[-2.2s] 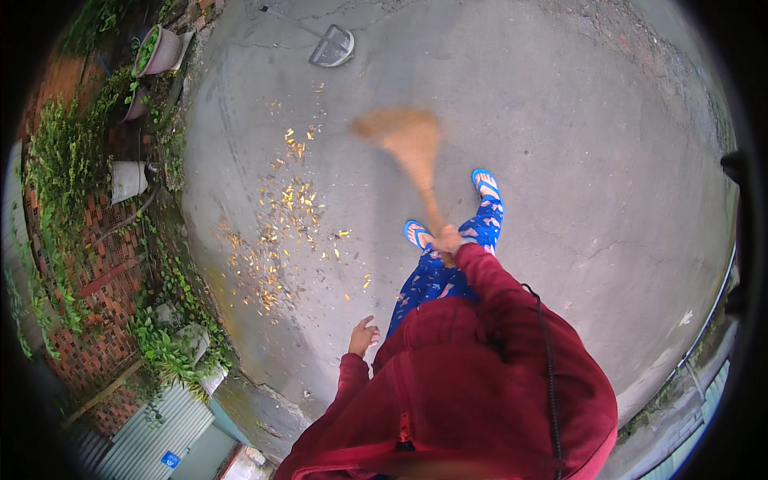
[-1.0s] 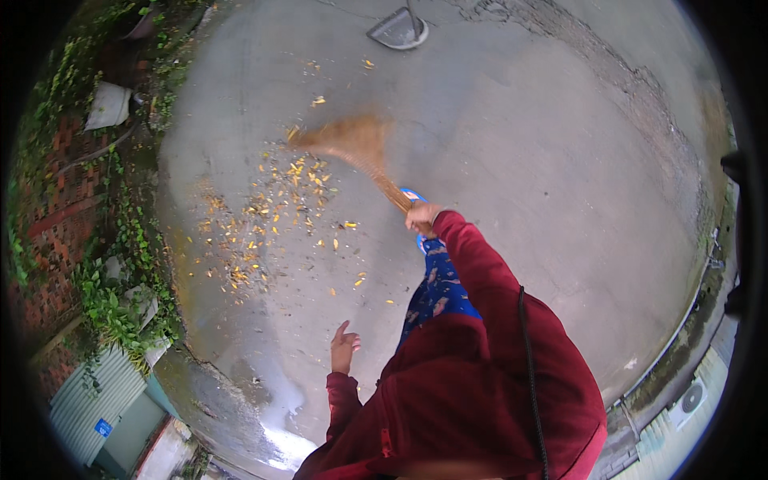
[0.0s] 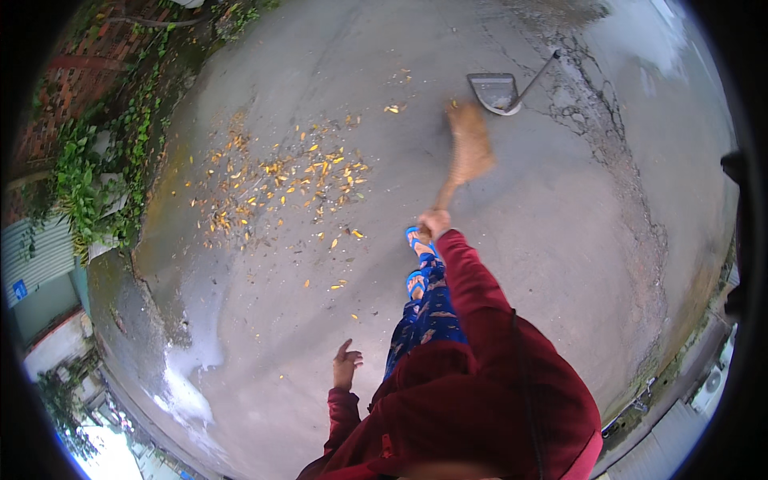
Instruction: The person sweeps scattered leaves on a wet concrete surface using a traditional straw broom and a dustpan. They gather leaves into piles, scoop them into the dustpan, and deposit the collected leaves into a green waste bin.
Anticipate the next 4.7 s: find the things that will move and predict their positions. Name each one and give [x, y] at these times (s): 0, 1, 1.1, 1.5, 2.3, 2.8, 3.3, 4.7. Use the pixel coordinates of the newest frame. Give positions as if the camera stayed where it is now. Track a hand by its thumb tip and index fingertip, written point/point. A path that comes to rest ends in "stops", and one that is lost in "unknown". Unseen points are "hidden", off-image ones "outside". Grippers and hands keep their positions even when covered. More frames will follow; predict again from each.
straw broom: [464, 162] [354, 130] [331, 152] [406, 206] [298, 273] [337, 307] [311, 307] [470, 406]
left hand: [355, 355]/[351, 341] [375, 401]/[371, 390] [362, 391]/[359, 380] [331, 361]/[328, 348] [323, 324]/[340, 315] [352, 338]/[354, 343] [331, 344]/[335, 345] [455, 425]/[450, 424]
right hand: [421, 220]/[422, 223] [382, 198]/[386, 197] [376, 197]/[381, 196] [441, 282]/[446, 282] [341, 338]/[349, 341] [314, 364]/[319, 366] [317, 387]/[321, 383] [436, 427]/[434, 429]

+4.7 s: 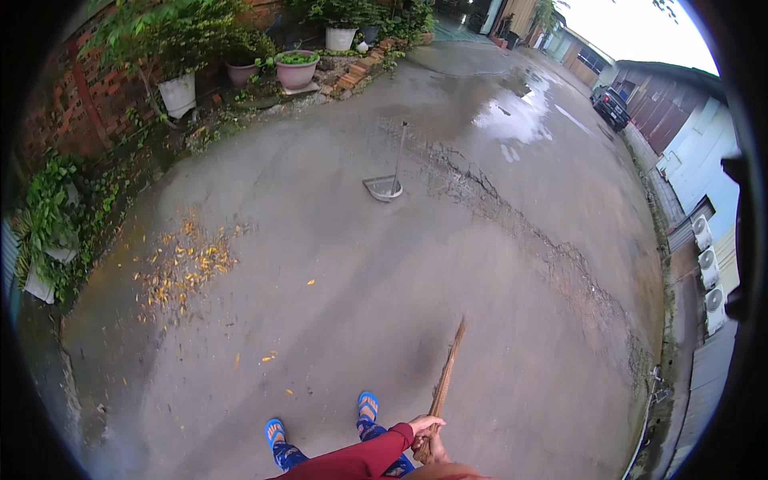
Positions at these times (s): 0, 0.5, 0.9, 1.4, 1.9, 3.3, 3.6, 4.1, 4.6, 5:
straw broom: [444, 382] [221, 368] [295, 430] [240, 443] outside outside [285, 462] [134, 401] outside outside
left hand: [444, 423]/[437, 429] [235, 404]/[237, 408] [292, 474]/[295, 462] [260, 472]/[257, 468] outside outside outside/[156, 477] [138, 467]/[154, 472] outside [179, 458]/[183, 459]
right hand: [418, 429]/[416, 431] [226, 430]/[225, 431] outside outside outside outside outside [168, 463]/[171, 462] outside [159, 467]/[159, 466]

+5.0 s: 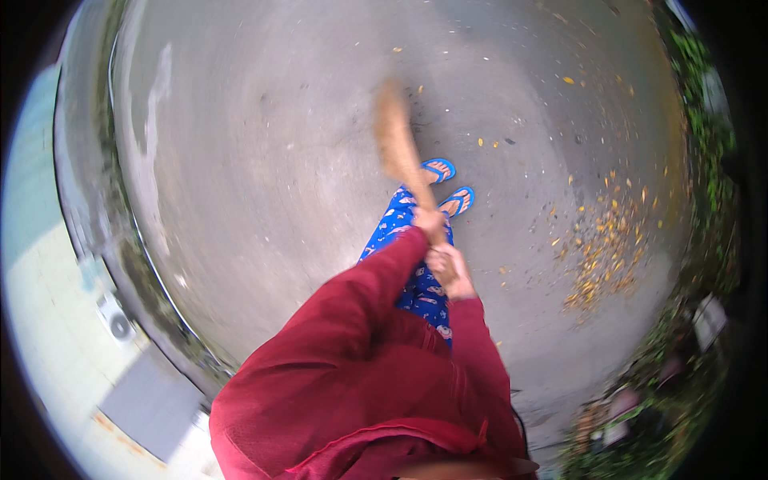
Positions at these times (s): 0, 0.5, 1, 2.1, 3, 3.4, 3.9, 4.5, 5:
straw broom: [402, 154] [398, 180] [433, 188] [425, 140] [414, 61] outside outside outside outside
left hand: [436, 215]/[432, 215] [427, 244]/[425, 234] [473, 255]/[467, 251] [460, 196]/[435, 179] [452, 111]/[427, 101] [499, 34]/[498, 16] outside outside outside
right hand: [431, 243]/[433, 246] [404, 289]/[405, 289] [459, 287]/[461, 290] [443, 221]/[443, 225] [581, 171]/[580, 172] [569, 141]/[568, 139] [578, 129]/[578, 128] [619, 87]/[618, 88] [604, 96]/[603, 100]

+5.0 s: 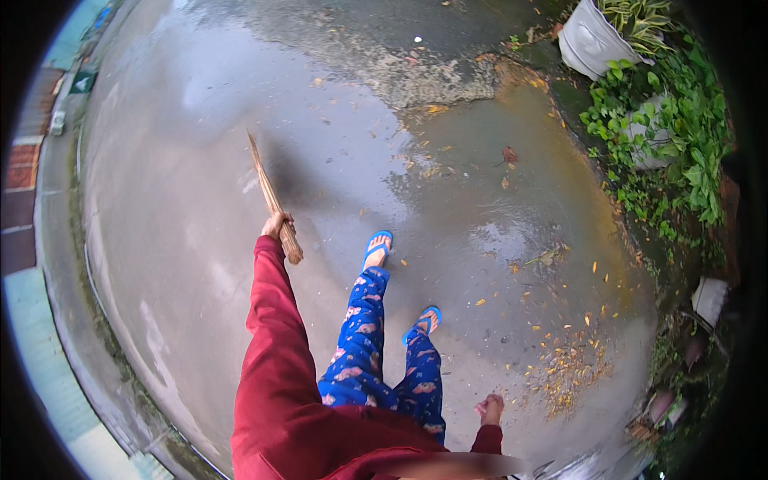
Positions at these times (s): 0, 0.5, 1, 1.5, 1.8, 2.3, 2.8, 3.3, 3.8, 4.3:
straw broom: [270, 196] [409, 171] [408, 149] [419, 134] [460, 194] [389, 198] [453, 265] [269, 261] [449, 326] [213, 213]
left hand: [291, 217]/[292, 220] [377, 237]/[376, 204] [362, 199]/[371, 171] [410, 198]/[402, 170] [408, 240]/[417, 213] [393, 262]/[382, 248] [414, 312]/[424, 298] [292, 293]/[291, 292] [410, 369]/[420, 352] [225, 242]/[225, 237]
right hand: [487, 396]/[488, 394] [443, 365]/[444, 362] [435, 346]/[437, 343] [438, 340]/[437, 341] [440, 353]/[441, 351] [456, 386]/[457, 383] [462, 374]/[462, 370] [471, 356]/[473, 352] [466, 382]/[467, 378] [462, 350]/[464, 349]

